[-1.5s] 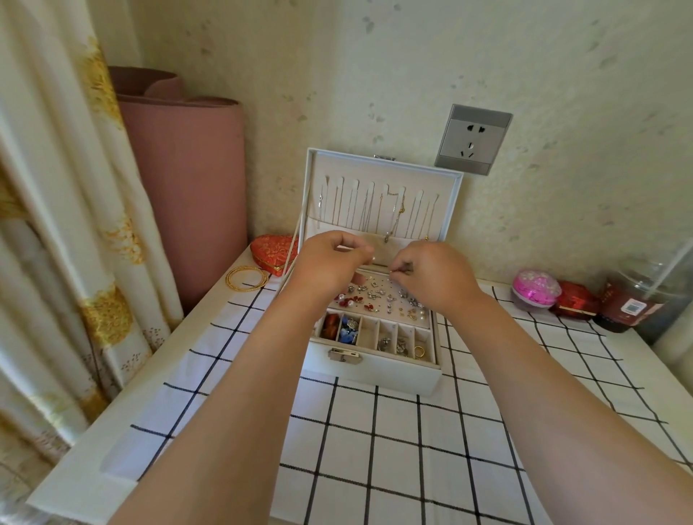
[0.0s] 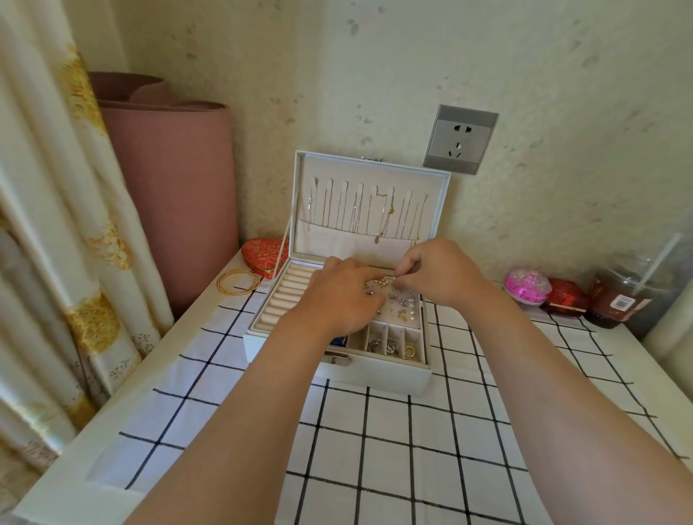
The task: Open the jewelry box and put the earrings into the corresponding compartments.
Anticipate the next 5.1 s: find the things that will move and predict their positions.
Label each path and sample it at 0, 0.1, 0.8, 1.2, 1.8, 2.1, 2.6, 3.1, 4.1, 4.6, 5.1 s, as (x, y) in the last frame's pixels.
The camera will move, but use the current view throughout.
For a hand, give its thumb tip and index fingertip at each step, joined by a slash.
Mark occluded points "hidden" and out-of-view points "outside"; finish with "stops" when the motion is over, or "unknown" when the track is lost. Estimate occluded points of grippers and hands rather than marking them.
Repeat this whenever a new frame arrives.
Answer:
white jewelry box: (346, 284) (346, 284) (346, 284) (346, 284) (346, 284) (346, 284) (346, 284) (346, 284) (346, 284) (347, 295) (346, 319)
small silver earring: hidden hidden hidden hidden outside (602, 468) (529, 371) (378, 309) hidden hidden hidden
left hand: (383, 288)/(387, 265) (384, 293)/(383, 267) (385, 296)/(384, 268) (450, 312)/(454, 308) outside/(634, 501) outside/(632, 512) (529, 383)/(533, 382) (379, 315)/(379, 310) (311, 251)/(286, 229) (265, 203)/(277, 219) (275, 282)/(284, 272)
right hand: (394, 285)/(396, 283) (393, 286)/(396, 284) (399, 265)/(395, 278) (451, 312)/(449, 321) outside/(639, 500) outside/(655, 513) (538, 395)/(516, 369) (383, 322)/(378, 297) (408, 255)/(451, 208) (432, 256)/(421, 222) (456, 323)/(409, 303)

